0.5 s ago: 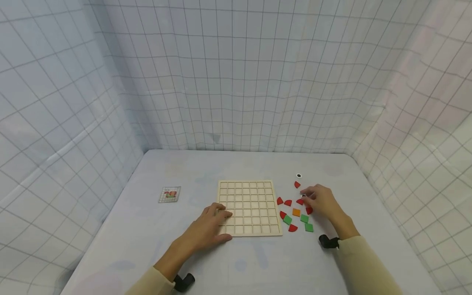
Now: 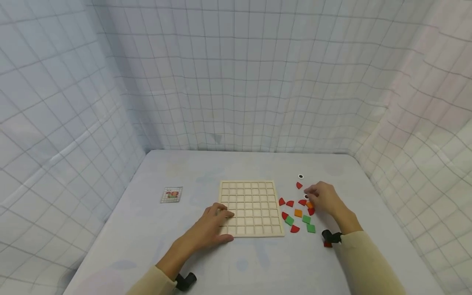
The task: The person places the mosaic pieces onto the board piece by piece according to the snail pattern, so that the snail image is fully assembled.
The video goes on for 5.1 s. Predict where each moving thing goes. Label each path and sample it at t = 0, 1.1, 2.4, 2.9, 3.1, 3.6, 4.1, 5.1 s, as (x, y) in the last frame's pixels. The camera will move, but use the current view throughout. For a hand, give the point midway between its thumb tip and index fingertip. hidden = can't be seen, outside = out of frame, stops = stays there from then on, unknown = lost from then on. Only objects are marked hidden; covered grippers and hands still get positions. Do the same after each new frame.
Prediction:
white eye tile with black dot: (306, 196) (297, 191) (239, 192) (234, 193) stops
right hand: (297, 196) (288, 192) (230, 193) (226, 194) (226, 193) (225, 193) (227, 191) (290, 174)

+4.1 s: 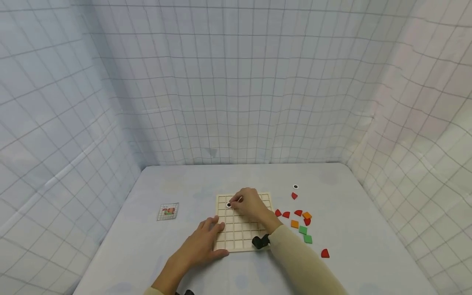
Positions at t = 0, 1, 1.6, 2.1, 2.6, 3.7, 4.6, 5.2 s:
white eye tile with black dot: (296, 187) hidden (295, 186) (296, 187) (297, 187) (284, 187) (250, 200) (241, 204)
right hand: (224, 203) (285, 184) (287, 186) (287, 187) (289, 187) (275, 188) (241, 201) (232, 205)

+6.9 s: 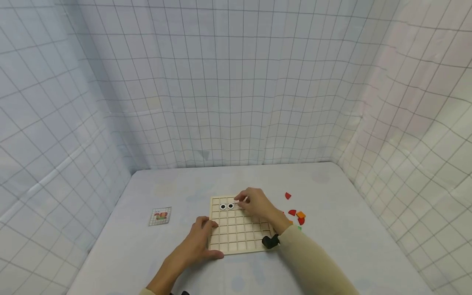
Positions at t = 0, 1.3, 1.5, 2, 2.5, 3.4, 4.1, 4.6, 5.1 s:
red quarter-circle tile: hidden (272, 212) (272, 213) (273, 212) (272, 210) (252, 209) (231, 211) (225, 213) (223, 215)
right hand: (230, 202) (262, 213) (263, 213) (264, 214) (264, 209) (244, 208) (224, 209) (218, 209) (216, 210)

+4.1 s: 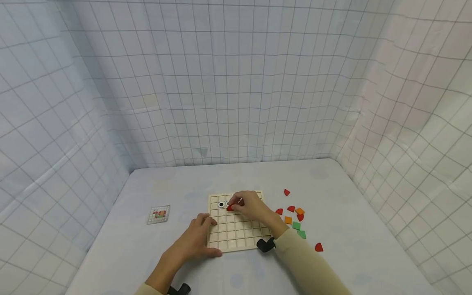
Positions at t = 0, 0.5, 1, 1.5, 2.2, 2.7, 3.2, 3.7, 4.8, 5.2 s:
red quarter-circle tile: (230, 208) (224, 210) stops
right hand: (223, 207) (217, 207) (214, 208) (214, 210) (221, 211) (238, 210) (258, 209) (269, 209) (271, 212) (270, 213)

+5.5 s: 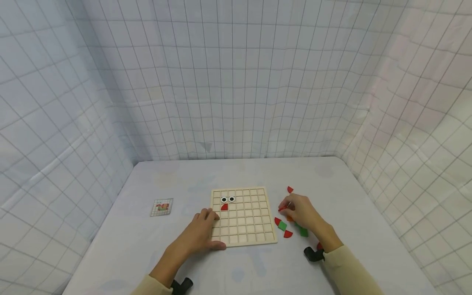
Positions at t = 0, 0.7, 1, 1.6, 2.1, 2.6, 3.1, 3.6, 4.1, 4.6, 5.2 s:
red quarter-circle tile: (281, 208) (268, 208) (255, 207) (239, 207) (234, 205) stops
right hand: (272, 210) (260, 210) (247, 208) (231, 205) (226, 203) (223, 204) (224, 205) (223, 212) (231, 215) (257, 219) (284, 223)

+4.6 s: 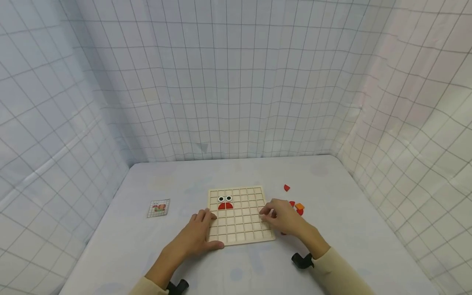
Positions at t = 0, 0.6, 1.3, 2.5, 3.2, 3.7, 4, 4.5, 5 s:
green square tile: (296, 221) (296, 221) (296, 219) (281, 212) (251, 212) (238, 214) (234, 214) stops
right hand: (254, 217) (281, 221) (283, 221) (270, 213) (244, 213) (231, 214) (227, 214) stops

